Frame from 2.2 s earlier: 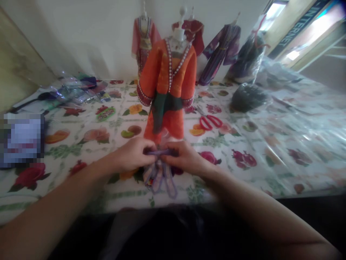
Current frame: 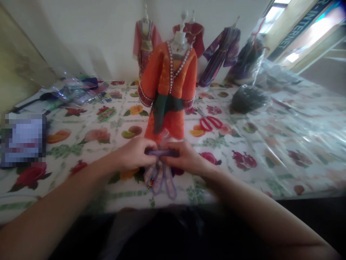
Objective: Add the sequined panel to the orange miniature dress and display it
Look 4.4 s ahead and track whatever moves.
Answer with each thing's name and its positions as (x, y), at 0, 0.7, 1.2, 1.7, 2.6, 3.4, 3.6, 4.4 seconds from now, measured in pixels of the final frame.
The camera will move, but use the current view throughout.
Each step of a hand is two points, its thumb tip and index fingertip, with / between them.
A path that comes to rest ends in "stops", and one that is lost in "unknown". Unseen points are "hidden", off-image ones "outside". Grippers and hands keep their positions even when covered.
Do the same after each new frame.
purple and gold sequined panel: (160, 170) (160, 171) (160, 172) (159, 172) (159, 173) (158, 167) (150, 161) (132, 162)
left hand: (156, 160)/(153, 160) (156, 160)/(154, 160) (157, 160)/(153, 160) (156, 160)/(152, 160) (156, 160)/(153, 160) (150, 152)/(155, 153) (141, 155)/(147, 158) (124, 150)/(125, 134)
right hand: (163, 159)/(161, 158) (163, 159)/(160, 157) (164, 160)/(162, 158) (164, 160)/(162, 158) (163, 160)/(162, 156) (162, 175)/(161, 168) (166, 188)/(162, 165) (146, 129)/(153, 135)

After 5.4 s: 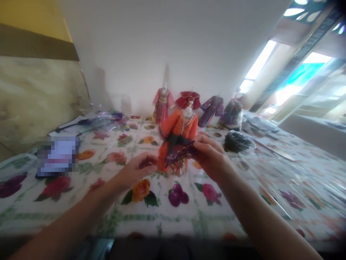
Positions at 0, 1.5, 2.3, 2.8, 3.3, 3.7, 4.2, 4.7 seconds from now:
purple and gold sequined panel: (179, 157) (193, 163) (193, 159) (189, 147) (184, 139) (183, 138) (180, 138) (180, 137)
left hand: (159, 167)/(159, 163) (174, 154)/(172, 157) (176, 144)/(180, 144) (170, 132)/(171, 132) (166, 127)/(165, 129) (167, 126)/(164, 127) (165, 125)/(163, 126) (165, 122)/(164, 124)
right hand: (194, 143)/(194, 146) (221, 145)/(218, 148) (219, 147)/(217, 150) (219, 136)/(217, 141) (211, 130)/(210, 133) (209, 129)/(207, 133) (206, 128)/(204, 131) (203, 127)/(202, 131)

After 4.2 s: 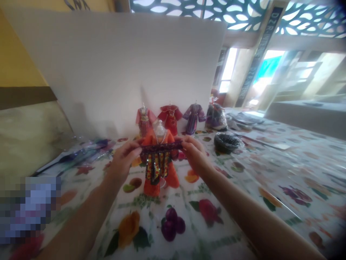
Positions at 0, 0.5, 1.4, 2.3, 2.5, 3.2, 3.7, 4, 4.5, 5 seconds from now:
purple and gold sequined panel: (159, 158) (159, 157) (163, 172) (193, 219) (191, 220) (193, 217) (194, 218) (193, 219) (194, 219) (191, 217)
left hand: (141, 148)/(140, 150) (141, 145)/(141, 147) (140, 168)/(138, 171) (176, 203)/(170, 204) (172, 202)/(169, 204) (173, 208)/(173, 206) (176, 216)/(179, 210) (172, 210)/(173, 204) (176, 190)/(173, 198) (167, 192)/(166, 197)
right hand: (182, 143)/(182, 146) (180, 141)/(181, 145) (192, 156)/(193, 161) (208, 195)/(212, 199) (208, 200)/(212, 203) (207, 198)/(210, 202) (213, 200)/(216, 204) (210, 196)/(214, 200) stops

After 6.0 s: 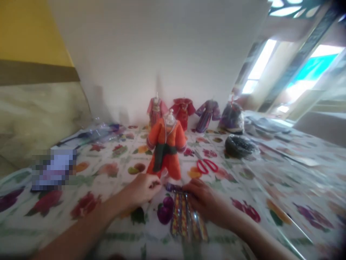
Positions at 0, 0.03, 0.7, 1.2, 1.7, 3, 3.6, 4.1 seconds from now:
purple and gold sequined panel: (185, 211) (185, 210) (186, 200) stops
left hand: (160, 184)/(161, 189) (159, 182)/(159, 188) (157, 116)/(159, 116) (164, 124)/(166, 120) (164, 127)/(163, 115) (166, 135)/(162, 118) (165, 139)/(164, 119) (156, 137)/(161, 133)
right hand: (189, 195)/(183, 196) (189, 193)/(183, 195) (185, 131)/(184, 124) (182, 127)/(179, 127) (180, 127)/(178, 126) (170, 133)/(174, 124) (165, 135)/(170, 120) (166, 133)/(172, 121)

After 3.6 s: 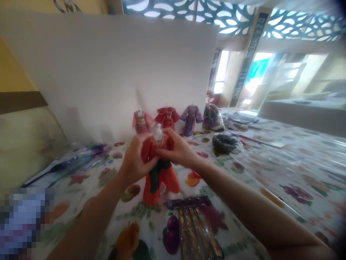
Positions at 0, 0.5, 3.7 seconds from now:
left hand: (156, 155)/(152, 135) (146, 155)/(151, 149) (160, 157)/(158, 151)

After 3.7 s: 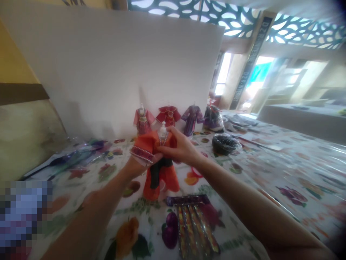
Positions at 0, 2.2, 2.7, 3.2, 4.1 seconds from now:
orange miniature dress on mannequin: (159, 162) (164, 177) (162, 179) (163, 188) (165, 202)
right hand: (157, 149)/(161, 134) (183, 174)/(173, 165) (180, 176)/(173, 168) (170, 169)/(163, 168) (163, 152)/(163, 152)

